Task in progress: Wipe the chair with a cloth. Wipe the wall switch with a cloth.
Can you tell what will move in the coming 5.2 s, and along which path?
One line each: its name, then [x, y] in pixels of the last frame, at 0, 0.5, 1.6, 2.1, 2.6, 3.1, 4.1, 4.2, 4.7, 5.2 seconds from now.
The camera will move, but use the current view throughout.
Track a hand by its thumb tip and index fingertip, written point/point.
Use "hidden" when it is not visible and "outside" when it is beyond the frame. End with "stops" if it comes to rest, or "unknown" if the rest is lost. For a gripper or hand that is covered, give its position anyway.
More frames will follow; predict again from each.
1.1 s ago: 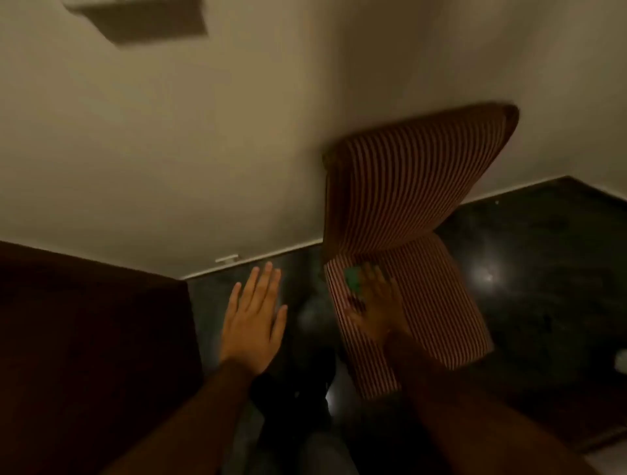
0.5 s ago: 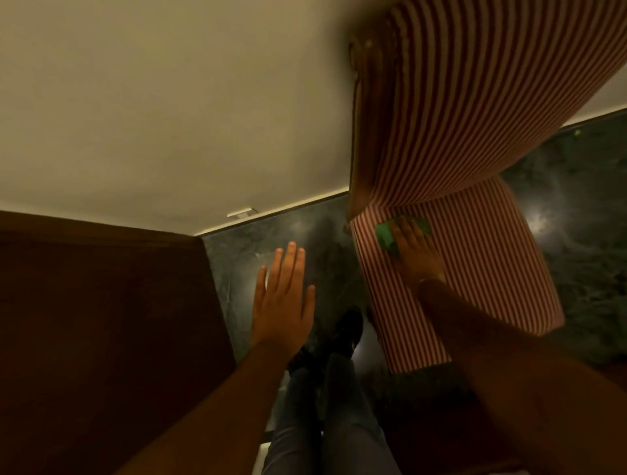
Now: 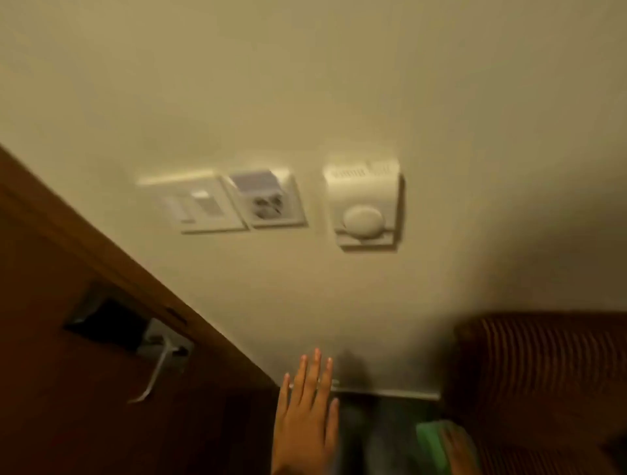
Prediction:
green cloth: [435, 414] [318, 288] [254, 242] [261, 239] [289, 235] [297, 233] [262, 230] [298, 225] [275, 226] [251, 232]
left hand: [335, 404]/[327, 365] [192, 206]/[138, 135] [158, 67]/outside [159, 69]/outside [168, 71]/outside [166, 71]/outside [166, 70]/outside [166, 70]/outside [166, 70]/outside [165, 71]/outside

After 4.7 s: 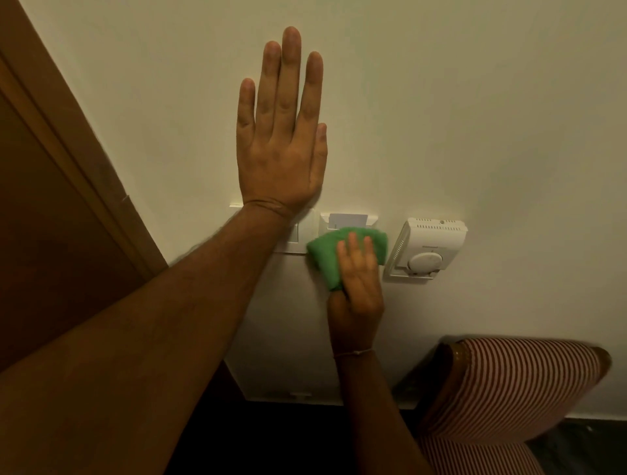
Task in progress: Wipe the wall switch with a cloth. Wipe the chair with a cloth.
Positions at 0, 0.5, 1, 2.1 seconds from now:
green cloth: [346, 255] [322, 257] [357, 272] outside
left hand: [310, 120]/[291, 58] [315, 123]/[297, 65] [317, 121]/[300, 56] outside/[416, 439]
right hand: [359, 276]/[350, 242] [319, 265]/[312, 245] [360, 294]/[352, 261] outside

